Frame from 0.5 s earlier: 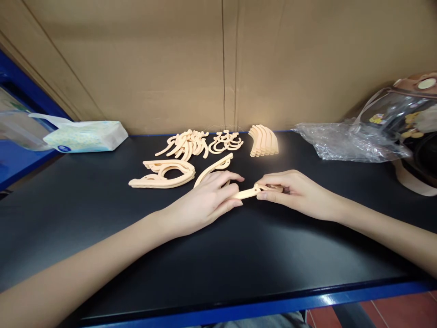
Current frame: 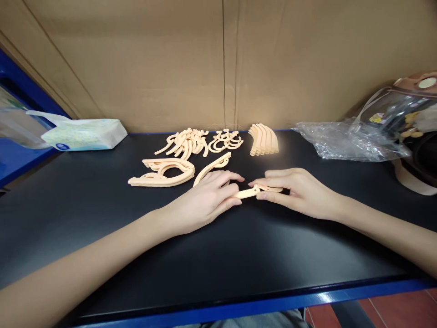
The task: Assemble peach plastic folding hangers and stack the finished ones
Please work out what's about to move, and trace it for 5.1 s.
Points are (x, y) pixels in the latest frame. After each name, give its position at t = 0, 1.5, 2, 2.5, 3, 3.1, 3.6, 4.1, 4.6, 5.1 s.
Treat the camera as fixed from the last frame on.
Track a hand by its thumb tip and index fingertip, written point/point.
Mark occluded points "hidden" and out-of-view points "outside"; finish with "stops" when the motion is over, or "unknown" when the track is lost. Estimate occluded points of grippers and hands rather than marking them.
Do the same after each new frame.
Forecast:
peach plastic folding hanger: (227, 184) (228, 184) (228, 184) (227, 188) (225, 193) (225, 193) (224, 194) (223, 197) (229, 194) (231, 193)
left hand: (239, 201)/(238, 204) (238, 202)/(236, 206) (240, 203)/(236, 207) (240, 203)/(242, 191) (227, 187)/(217, 162) (227, 187)/(217, 162) (224, 184)/(219, 170) (226, 183)/(220, 169) (228, 186)/(227, 173) (234, 196)/(234, 178)
right hand: (258, 196)/(257, 199) (261, 195)/(256, 194) (260, 197)/(256, 198) (264, 209)/(264, 203) (269, 207)/(268, 207) (269, 207)/(267, 209) (268, 212)/(258, 219) (272, 235)/(261, 235) (275, 222)/(251, 224) (263, 193)/(251, 195)

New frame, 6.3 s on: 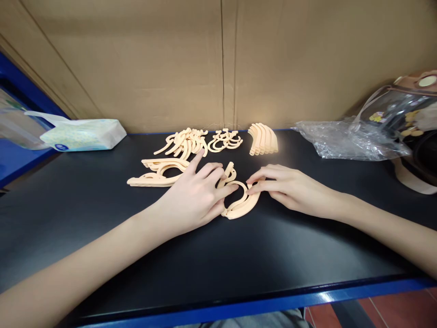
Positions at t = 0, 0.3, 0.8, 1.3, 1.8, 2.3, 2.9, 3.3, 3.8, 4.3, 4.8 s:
peach plastic folding hanger: (238, 196) (238, 196) (237, 196) (236, 196) (238, 197) (247, 196) (244, 201) (243, 204) (239, 196) (239, 196) (182, 147)
left hand: (226, 195)/(238, 186) (226, 197)/(239, 187) (221, 194)/(232, 188) (209, 189)/(238, 185) (215, 190)/(235, 186) (229, 201)/(237, 184) (236, 215)/(240, 177) (237, 223)/(244, 179) (237, 217)/(242, 172) (237, 218)/(241, 174) (184, 165)/(181, 134)
right hand: (270, 188)/(249, 197) (270, 196)/(249, 201) (254, 215)/(252, 212) (255, 202)/(247, 188) (257, 205)/(244, 192) (254, 211)/(242, 174) (254, 229)/(238, 198) (253, 233)/(236, 202) (257, 190)/(265, 197) (255, 192)/(262, 198) (258, 190)/(249, 177)

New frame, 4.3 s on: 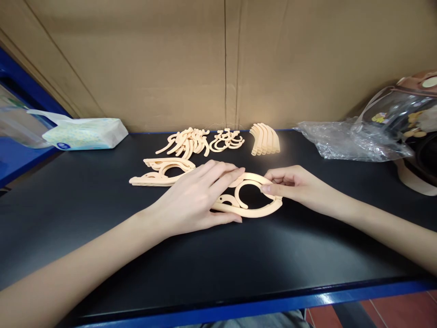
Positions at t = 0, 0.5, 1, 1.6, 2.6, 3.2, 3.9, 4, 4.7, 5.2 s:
peach plastic folding hanger: (242, 196) (185, 147) (163, 162) (166, 167) stops
left hand: (240, 218)/(245, 174) (188, 165)/(184, 133) (157, 174)/(160, 149) (160, 178)/(165, 153) (163, 177)/(168, 155) (162, 180)/(166, 153) stops
right hand: (259, 192)/(265, 198) (261, 190)/(251, 177) (259, 198)/(246, 178) stops

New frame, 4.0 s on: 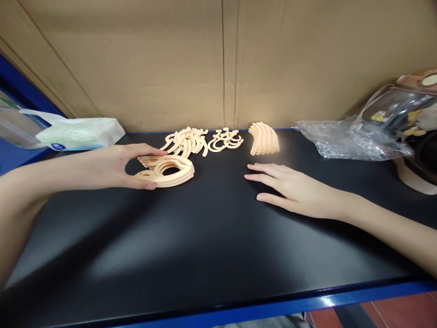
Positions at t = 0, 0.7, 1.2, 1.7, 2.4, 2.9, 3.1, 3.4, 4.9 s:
left hand: (157, 182)/(163, 154) (159, 181)/(163, 153) (158, 182)/(162, 152) (158, 182)/(161, 151) (161, 183)/(164, 148) (227, 203)/(230, 164) (230, 214)/(234, 178) (234, 204)/(237, 176) (233, 193)/(236, 172)

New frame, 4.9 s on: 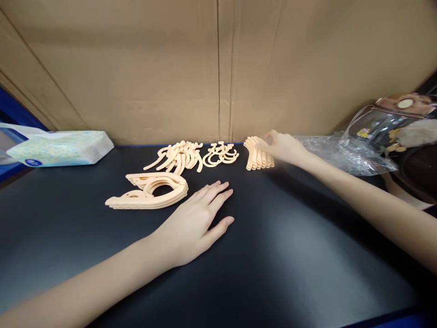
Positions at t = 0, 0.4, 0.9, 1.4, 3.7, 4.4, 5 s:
pair of long curved peach hanger arms: (265, 148) (265, 148) (259, 145) (237, 207) (245, 230) stops
short notched peach hanger end piece: (156, 160) (156, 160) (156, 160) (156, 160) (152, 146) hidden hidden
left hand: (231, 218)/(233, 193) (232, 219)/(233, 193) (229, 214)/(230, 180) (228, 214)/(226, 206) (159, 154)/(154, 156) (175, 168)/(165, 168) (175, 167)/(168, 167)
right hand: (257, 146)/(266, 140) (261, 147)/(266, 141) (259, 149)/(253, 132) (245, 213)/(234, 203) (243, 196)/(238, 193) stops

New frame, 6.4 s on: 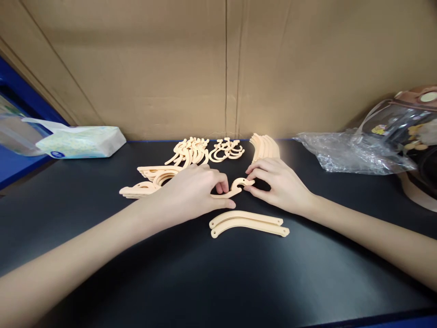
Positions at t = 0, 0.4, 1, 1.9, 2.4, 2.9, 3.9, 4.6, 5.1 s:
short notched peach hanger end piece: (227, 194) (228, 195) (225, 196) (223, 198) (224, 197) (225, 197) (237, 192) stops
peach plastic hanger hook: (217, 156) (217, 156) (217, 156) (218, 156) (218, 155) (219, 154) (236, 197) (236, 186) (244, 179)
left hand: (233, 202)/(224, 196) (225, 199)/(224, 196) (220, 196)/(219, 197) (213, 164)/(216, 167) (222, 148)/(225, 148) (226, 144)/(222, 147) (226, 201)/(231, 205) (231, 200)/(221, 190) (233, 198)/(235, 172)
right hand: (247, 185)/(250, 186) (247, 190)/(248, 189) (246, 192)/(243, 192) (246, 190)/(241, 190) (248, 188)/(242, 190) (248, 188)/(243, 190) (250, 185)/(238, 176) (247, 188)/(249, 193) (247, 181)/(251, 190)

